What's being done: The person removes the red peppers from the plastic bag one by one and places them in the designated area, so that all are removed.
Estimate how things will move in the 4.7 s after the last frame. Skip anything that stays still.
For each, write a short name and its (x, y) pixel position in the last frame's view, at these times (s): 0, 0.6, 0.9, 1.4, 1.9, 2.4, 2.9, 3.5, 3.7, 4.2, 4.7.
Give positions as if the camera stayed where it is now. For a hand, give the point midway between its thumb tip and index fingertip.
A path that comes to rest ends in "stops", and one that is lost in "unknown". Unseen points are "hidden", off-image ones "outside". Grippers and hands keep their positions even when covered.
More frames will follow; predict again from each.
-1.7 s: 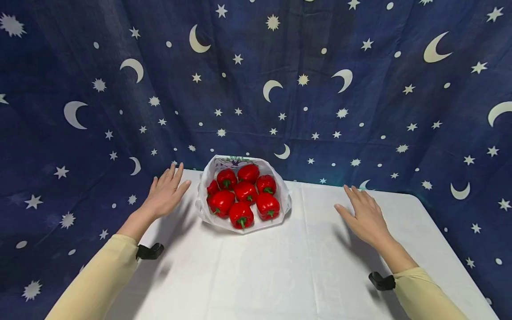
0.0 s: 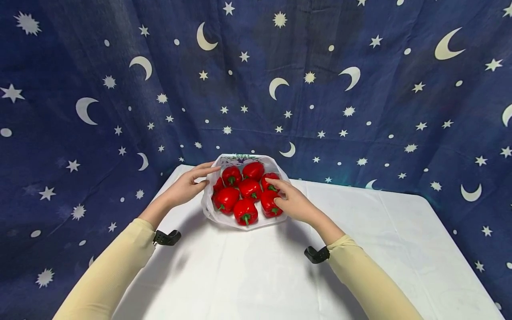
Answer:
red bell pepper: (270, 204) (270, 204) (270, 204) (270, 204) (272, 204) (272, 204) (271, 204) (272, 203) (272, 203) (277, 204) (288, 203)
right hand: (271, 191) (275, 197) (275, 199) (276, 199) (274, 199) (273, 198) (271, 197) (271, 197) (271, 197) (275, 199) (288, 197)

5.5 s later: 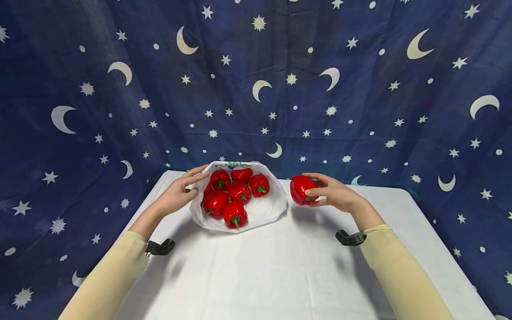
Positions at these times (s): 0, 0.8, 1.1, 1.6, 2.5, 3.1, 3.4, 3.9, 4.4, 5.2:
right hand: (306, 185) (315, 185) (313, 187) (310, 189) (310, 190) (315, 187) (319, 184) (323, 176) (314, 171) (268, 193)

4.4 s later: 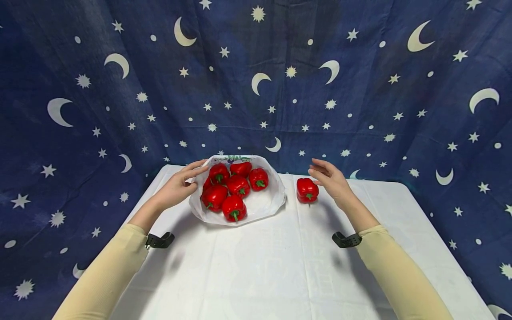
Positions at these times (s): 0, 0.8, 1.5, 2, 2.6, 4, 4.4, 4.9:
right hand: (313, 165) (267, 188) (248, 195) (244, 197) (240, 199) (236, 201) (237, 201) (241, 199)

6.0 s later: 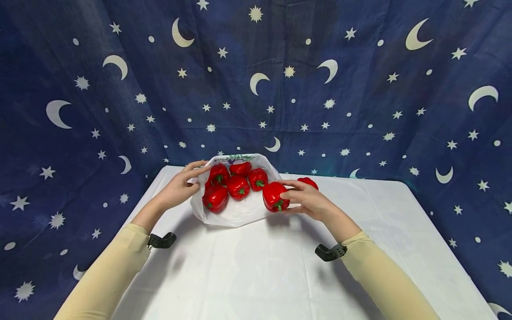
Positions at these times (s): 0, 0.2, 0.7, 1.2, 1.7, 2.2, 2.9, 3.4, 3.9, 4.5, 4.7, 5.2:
red bell pepper: (275, 196) (287, 191) (314, 184) (327, 183) (334, 184) (337, 188) stops
right hand: (281, 190) (294, 184) (321, 177) (334, 175) (341, 176) (343, 181) (341, 184) (340, 183) (341, 183) (347, 182) (352, 179) (353, 168)

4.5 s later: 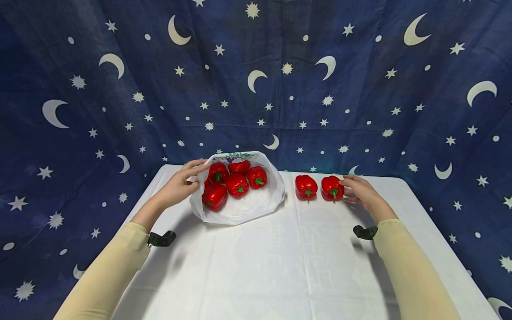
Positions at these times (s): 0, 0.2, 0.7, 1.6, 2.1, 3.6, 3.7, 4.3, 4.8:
right hand: (346, 179) (350, 176) (352, 165) (293, 179) (263, 190) (221, 192) (221, 191) (218, 190) (222, 192)

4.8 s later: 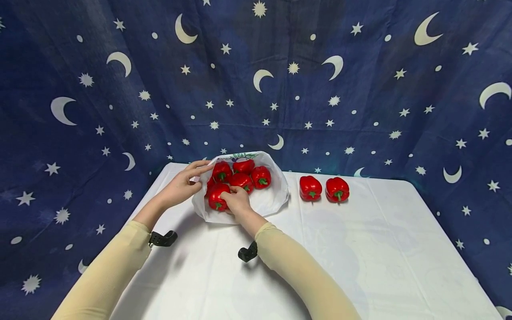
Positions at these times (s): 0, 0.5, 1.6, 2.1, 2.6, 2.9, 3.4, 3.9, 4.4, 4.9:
red bell pepper: (220, 197) (226, 202) (223, 203) (224, 203) (237, 199) (245, 199) (259, 197) (285, 191) (314, 186) (338, 182)
right hand: (226, 192) (230, 195) (224, 196) (226, 197) (238, 193) (247, 192) (262, 191) (290, 185) (319, 180) (345, 175)

